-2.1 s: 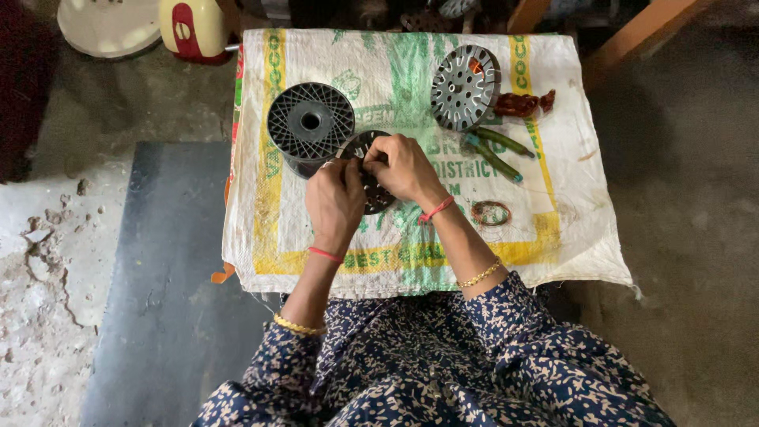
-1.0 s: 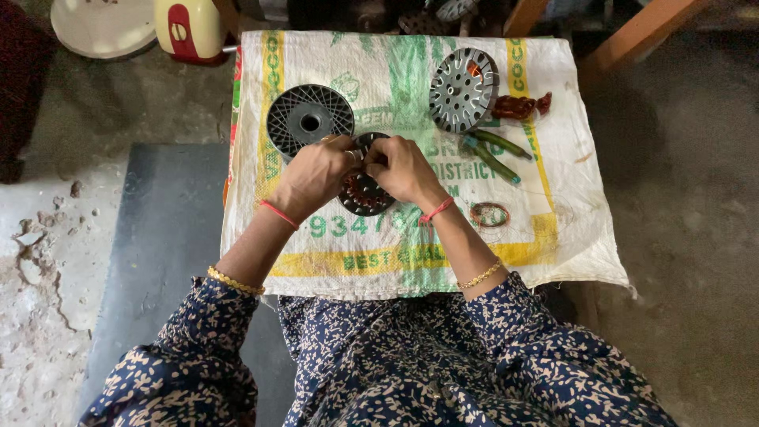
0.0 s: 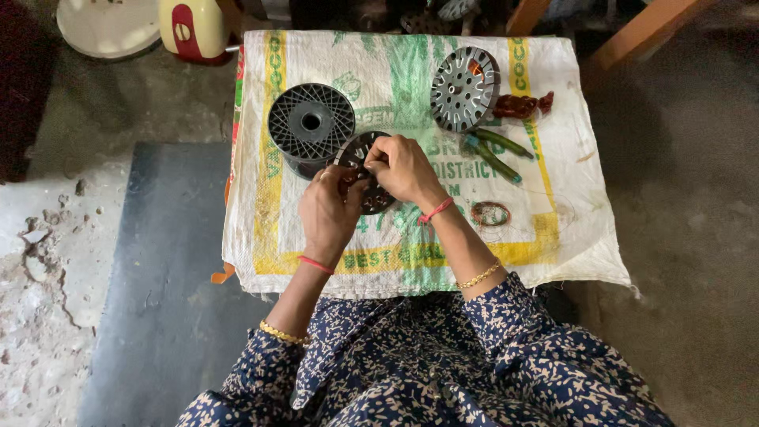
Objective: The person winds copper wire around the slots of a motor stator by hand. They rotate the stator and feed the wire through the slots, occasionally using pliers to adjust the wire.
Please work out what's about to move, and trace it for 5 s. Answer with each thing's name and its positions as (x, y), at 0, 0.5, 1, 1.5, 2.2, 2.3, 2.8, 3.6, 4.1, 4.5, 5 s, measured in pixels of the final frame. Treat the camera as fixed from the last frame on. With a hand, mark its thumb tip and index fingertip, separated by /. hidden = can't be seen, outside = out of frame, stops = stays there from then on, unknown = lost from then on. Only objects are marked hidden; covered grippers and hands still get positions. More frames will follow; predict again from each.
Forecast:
motor stator with ring of copper windings: (365, 173) (369, 174) (367, 171) (373, 177) (428, 183) (431, 184) (429, 183) (442, 171) (439, 179) (435, 181) (434, 183)
left hand: (361, 179)/(349, 175) (354, 181)/(354, 172) (363, 166)/(352, 173) (368, 185)/(344, 173) (439, 212)/(425, 186) (442, 214)/(431, 187) (474, 207)/(464, 202) (477, 190)/(475, 189) (416, 153)/(410, 162) (404, 153)/(396, 163) (397, 152)/(389, 161)
right hand: (373, 166)/(374, 164) (373, 167)/(373, 163) (376, 164)/(374, 164) (385, 167)/(386, 166) (460, 165)/(469, 170) (464, 162)/(476, 171) (471, 174)/(484, 187) (466, 183)/(469, 179) (464, 171)/(463, 172) stops

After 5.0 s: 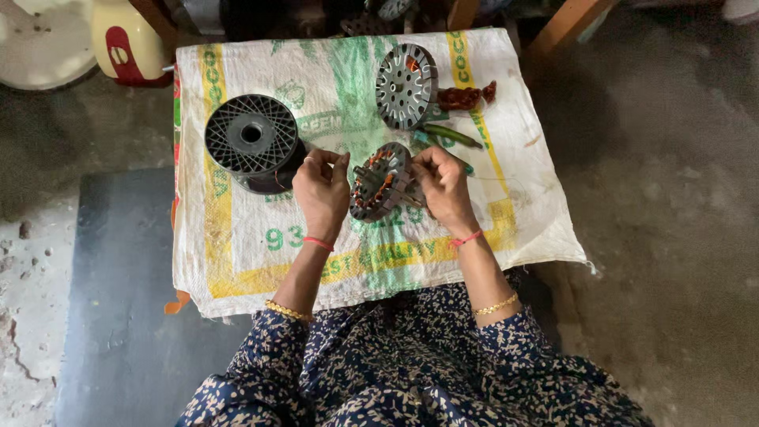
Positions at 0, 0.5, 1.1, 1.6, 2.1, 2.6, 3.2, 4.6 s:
motor stator with ring of copper windings: (381, 181) (379, 180) (378, 179) (374, 183) (369, 191) (367, 187) (378, 169) (379, 198)
left hand: (344, 155)/(337, 165) (346, 151)/(339, 161) (346, 155)/(339, 163) (327, 172)/(321, 184) (308, 175)/(304, 185) (309, 182)/(304, 190) (335, 189)/(330, 198) (441, 294)/(440, 289)
right hand: (414, 165)/(413, 169) (413, 164)/(411, 167) (412, 171)/(408, 169) (406, 177)/(402, 176) (393, 180)/(403, 171) (385, 170)/(406, 152) (394, 143)/(412, 128) (395, 212)/(398, 218)

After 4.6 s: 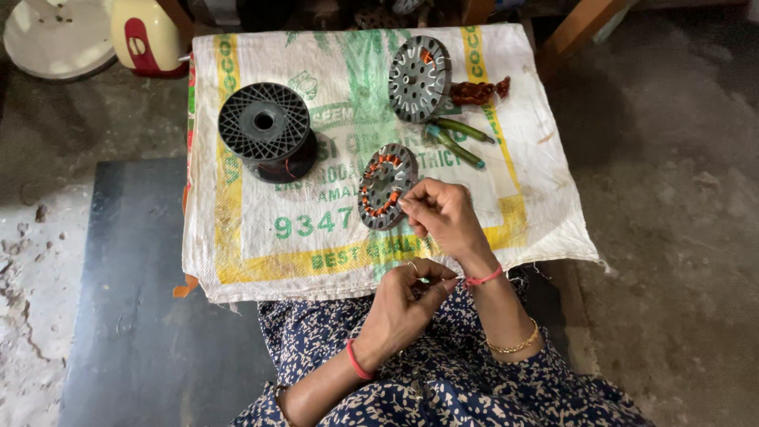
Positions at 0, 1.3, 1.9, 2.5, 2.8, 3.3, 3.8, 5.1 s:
motor stator with ring of copper windings: (387, 185) (380, 177) (379, 175) (369, 172) (385, 181) (392, 172) (389, 176) (379, 167)
left hand: (447, 283)/(446, 279) (132, 204)/(122, 199) (104, 161)/(86, 146) (126, 129)/(93, 102) (355, 130)/(357, 88) (384, 172)/(393, 135) (378, 176)/(385, 140) (429, 185)/(431, 172)
right hand: (402, 202)/(405, 209) (393, 198)/(399, 201) (392, 193)/(399, 198) (382, 190)/(388, 194) (393, 192)/(399, 195) (414, 182)/(416, 186) (416, 175)/(421, 185) (444, 185)/(443, 192)

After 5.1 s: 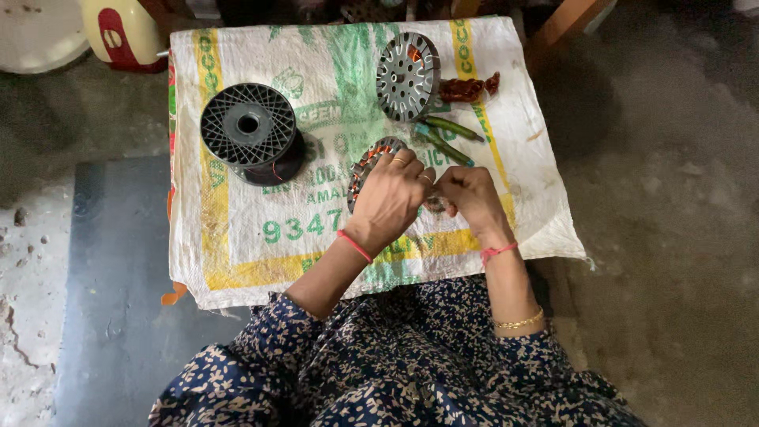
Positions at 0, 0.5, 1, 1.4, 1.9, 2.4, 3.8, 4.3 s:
motor stator with ring of copper windings: (375, 170) (372, 169) (375, 180) (385, 195) (387, 180) (382, 183) stops
left hand: (426, 189)/(427, 175) (432, 183)/(421, 180) (439, 177)/(428, 166) (433, 155)/(418, 157) (396, 125)/(388, 135) (360, 135)/(358, 146) (339, 144)/(336, 159) (347, 147)/(345, 161)
right hand: (440, 187)/(439, 194) (540, 153)/(520, 163) (438, 176)/(434, 162) (416, 180)/(416, 170) (422, 166)/(423, 169) (410, 168)/(413, 171) (408, 184)/(405, 177) (410, 176)/(410, 164)

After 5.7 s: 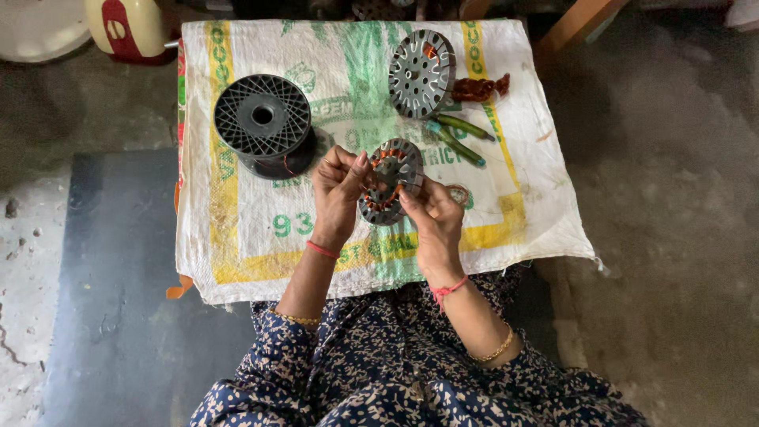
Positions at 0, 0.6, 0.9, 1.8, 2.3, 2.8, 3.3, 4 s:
left hand: (363, 156)/(358, 170) (362, 158)/(357, 173) (373, 160)/(366, 170) (400, 191)/(399, 164) (393, 178)/(411, 149) (419, 192)/(397, 160) (428, 200)/(401, 164) (421, 204)/(399, 168)
right hand: (403, 194)/(406, 173) (403, 198)/(405, 182) (412, 195)/(438, 164) (433, 189)/(439, 187) (445, 191)/(447, 191) (456, 193)/(459, 193) (451, 197)/(457, 202) (458, 192)/(463, 195)

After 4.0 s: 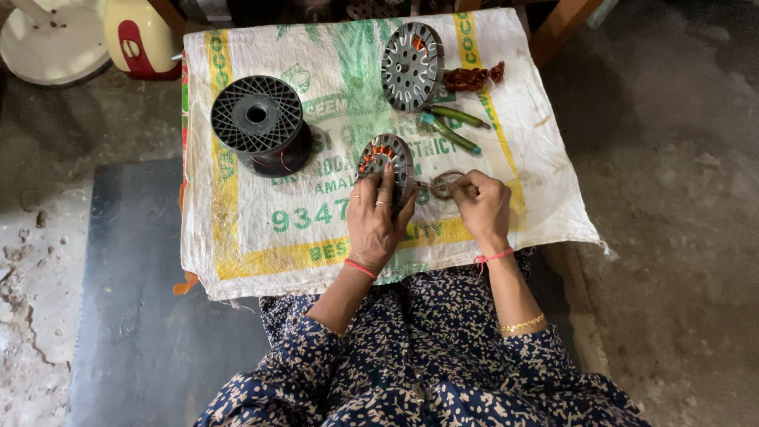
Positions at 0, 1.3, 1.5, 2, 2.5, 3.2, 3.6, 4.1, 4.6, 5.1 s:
left hand: (413, 198)/(389, 162) (412, 205)/(388, 178) (409, 206)/(389, 185) (383, 171)/(379, 179) (382, 172)/(377, 171) (371, 194)/(381, 174) (403, 198)/(384, 180) (413, 191)/(392, 162) (395, 177)/(389, 169) (387, 165)/(389, 164)
right hand: (453, 185)/(458, 188) (416, 147)/(420, 150) (389, 162)/(394, 162) (401, 189)/(407, 192) (431, 189)/(428, 190) (440, 172)/(440, 172) (445, 164)/(446, 167) (418, 141)/(425, 146) (381, 167)/(387, 169) (421, 181)/(423, 186)

